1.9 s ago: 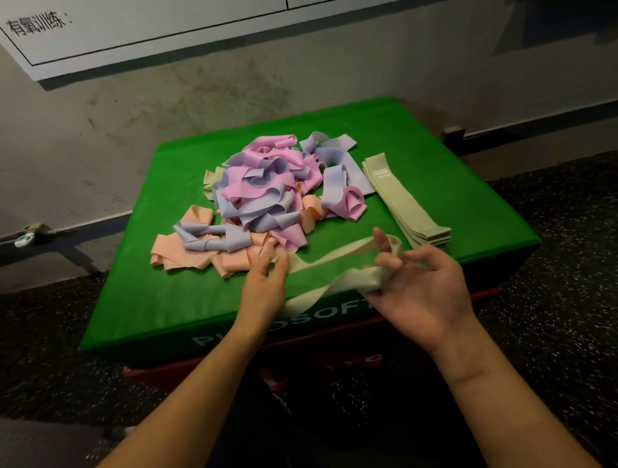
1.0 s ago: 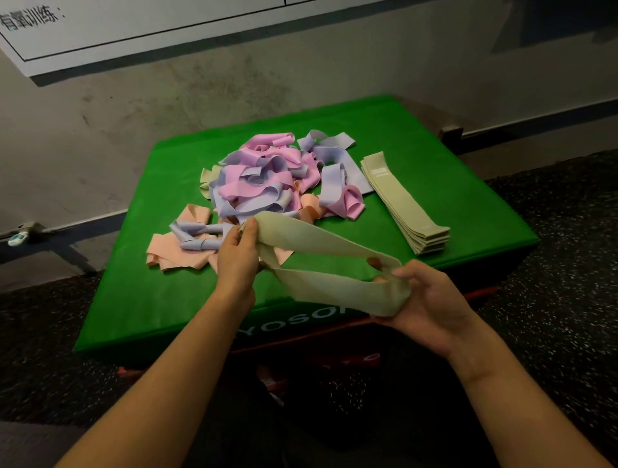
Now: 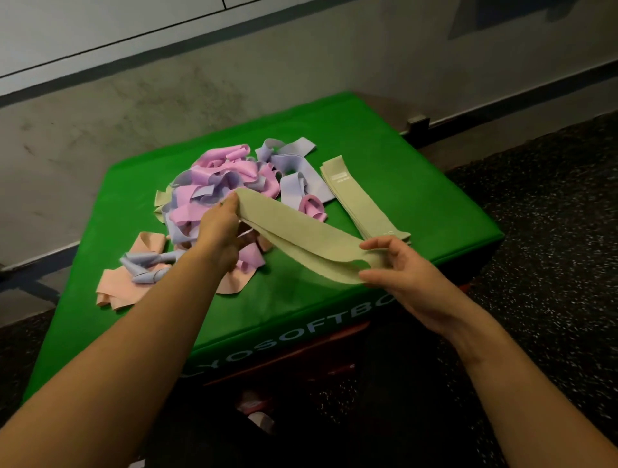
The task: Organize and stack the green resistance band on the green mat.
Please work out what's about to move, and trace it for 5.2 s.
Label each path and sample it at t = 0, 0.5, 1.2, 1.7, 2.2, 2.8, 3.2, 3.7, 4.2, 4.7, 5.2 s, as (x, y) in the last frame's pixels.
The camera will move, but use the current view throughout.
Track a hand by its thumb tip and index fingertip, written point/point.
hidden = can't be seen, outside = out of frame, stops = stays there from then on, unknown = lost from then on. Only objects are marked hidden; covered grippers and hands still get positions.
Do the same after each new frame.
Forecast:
light green resistance band: (304, 237) (335, 201) (354, 195) (355, 217) (369, 197) stops
light green resistance band: (162, 203) (162, 203) (162, 203) (162, 203) (162, 203) (162, 203) (162, 203) (177, 192) (162, 200) (140, 213) (201, 283)
left hand: (241, 197)/(249, 202) (287, 160)/(290, 157) (331, 147)/(326, 147) (334, 161)/(330, 159) (319, 155)/(317, 151) (174, 229)/(176, 225) (139, 238)/(141, 232) (178, 208)/(174, 192) (151, 202)/(153, 200) (117, 213)/(119, 205) (178, 275)/(183, 270)
right hand: (359, 275)/(358, 248) (393, 242)/(389, 217) (394, 221)/(380, 204) (390, 242)/(379, 240) (383, 223)/(375, 218) (260, 236)/(254, 234) (165, 228)/(156, 228) (198, 213)/(191, 186) (197, 205)/(200, 196) (159, 216)/(157, 179) (208, 270)/(234, 256)

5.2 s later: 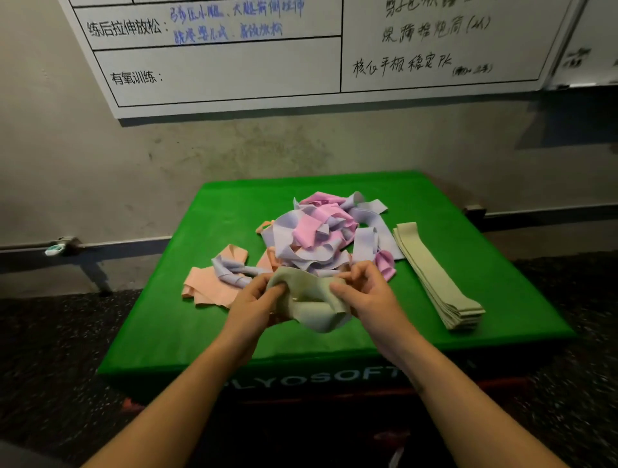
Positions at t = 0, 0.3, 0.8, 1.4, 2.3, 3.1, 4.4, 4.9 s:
light green resistance band: (309, 297) (323, 329) (337, 322) (323, 338) (323, 349) (371, 347) (367, 292) (417, 264)
left hand: (285, 286)/(292, 282) (297, 305)/(307, 303) (266, 310)/(273, 297) (287, 300)/(295, 285) (307, 302)/(299, 284) (346, 323)/(366, 318) (350, 241)/(349, 230) (390, 217)/(390, 207)
right hand: (328, 287)/(348, 281) (337, 343)/(336, 328) (420, 314)/(411, 310) (379, 365)/(367, 320) (331, 353)/(331, 341) (381, 299)/(379, 297) (385, 336)/(383, 324) (444, 301)/(443, 289)

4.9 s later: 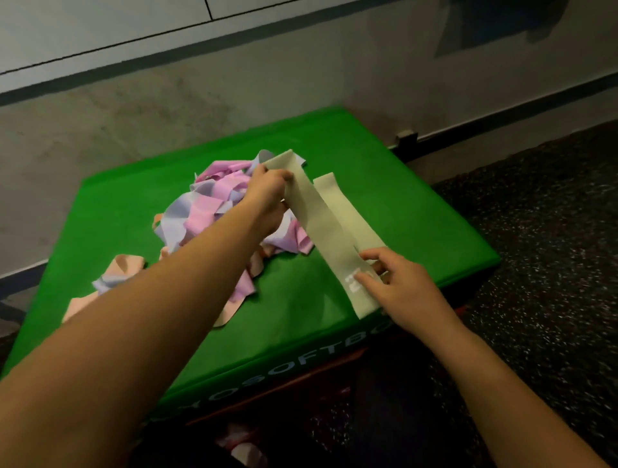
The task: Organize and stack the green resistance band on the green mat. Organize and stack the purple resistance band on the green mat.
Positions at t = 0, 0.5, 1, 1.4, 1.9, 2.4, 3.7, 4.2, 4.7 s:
light green resistance band: (325, 232) (355, 222) (357, 229) (356, 231) hidden hidden hidden hidden hidden
stack of light green resistance bands: (350, 219) (350, 219) (350, 219) (357, 231) (338, 224) (299, 278) (307, 281) (354, 205) (384, 171)
left hand: (288, 179)/(287, 167) (334, 179)/(327, 173) (334, 190)/(331, 176) (333, 197)/(332, 190) (301, 192)/(299, 174) (254, 310)/(252, 265) (237, 286)/(238, 259) (297, 169)/(302, 140) (347, 137)/(355, 118)
right hand: (357, 271)/(356, 256) (378, 242)/(380, 228) (378, 250)/(385, 235) (373, 259)/(389, 250) (371, 273)/(377, 252) (377, 263)/(356, 248) (380, 275)/(366, 253) (402, 239)/(402, 222) (411, 194)/(410, 189)

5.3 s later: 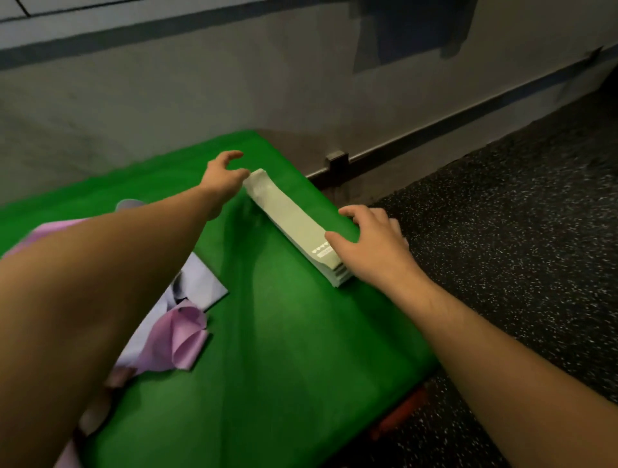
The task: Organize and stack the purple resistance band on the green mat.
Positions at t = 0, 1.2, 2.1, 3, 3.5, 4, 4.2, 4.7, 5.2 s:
purple resistance band: (201, 283) (128, 306) hidden hidden outside (231, 399) (233, 388) (217, 425) outside
left hand: (247, 172)/(242, 154) (76, 348)/(57, 357) outside unknown
right hand: (327, 231)/(339, 207) (171, 332)/(185, 330) outside unknown

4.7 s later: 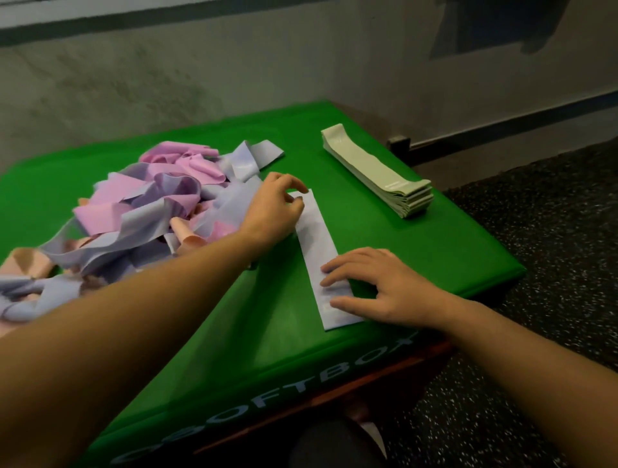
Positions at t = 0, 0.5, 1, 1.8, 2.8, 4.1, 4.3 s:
purple resistance band: (321, 259) (302, 281) stops
purple resistance band: (234, 204) (234, 204) (234, 208) (245, 224) (211, 326) outside outside
left hand: (303, 196)/(308, 190) (231, 243)/(221, 225) (232, 246)/(212, 232) (224, 252)/(218, 214) (157, 334)/(167, 283) outside outside
right hand: (331, 299)/(319, 282) (303, 250)/(292, 248) (245, 225)/(240, 211) (254, 196)/(254, 197) (232, 204)/(171, 226) outside/(162, 419) outside/(32, 440)

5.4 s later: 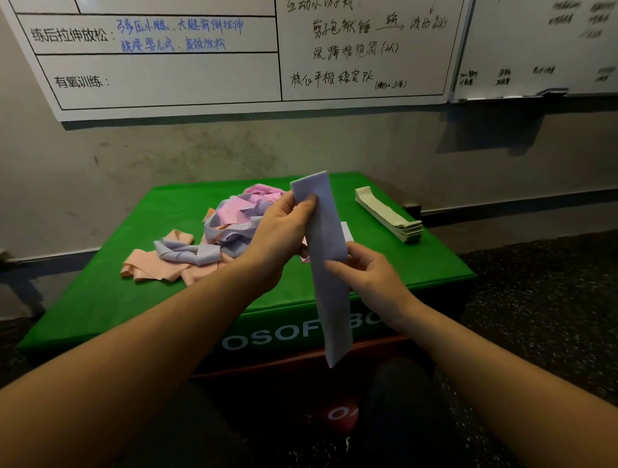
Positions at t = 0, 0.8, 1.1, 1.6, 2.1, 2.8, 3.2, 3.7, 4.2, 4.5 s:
purple resistance band: (328, 265) (329, 256) (341, 252) (352, 239) (348, 255) (348, 257) (341, 241) stops
purple resistance band: hidden hidden hidden hidden hidden hidden (268, 243) (268, 243) (250, 242) (259, 244)
left hand: (311, 198)/(321, 200) (286, 206)/(288, 203) (309, 211)/(309, 204) (338, 206)/(338, 202) (334, 220)/(336, 213) (329, 219)/(334, 217) (322, 201)/(328, 200) (251, 249)/(249, 233) (243, 264)/(238, 245) (243, 261)/(226, 227)
right hand: (324, 263)/(322, 256) (383, 306)/(367, 298) (375, 306)/(368, 295) (369, 274)/(366, 271) (363, 284)/(362, 282) (363, 285)/(362, 283) (365, 262)/(361, 260) (308, 252)/(301, 244) (252, 239)/(249, 230) (256, 235)/(265, 231)

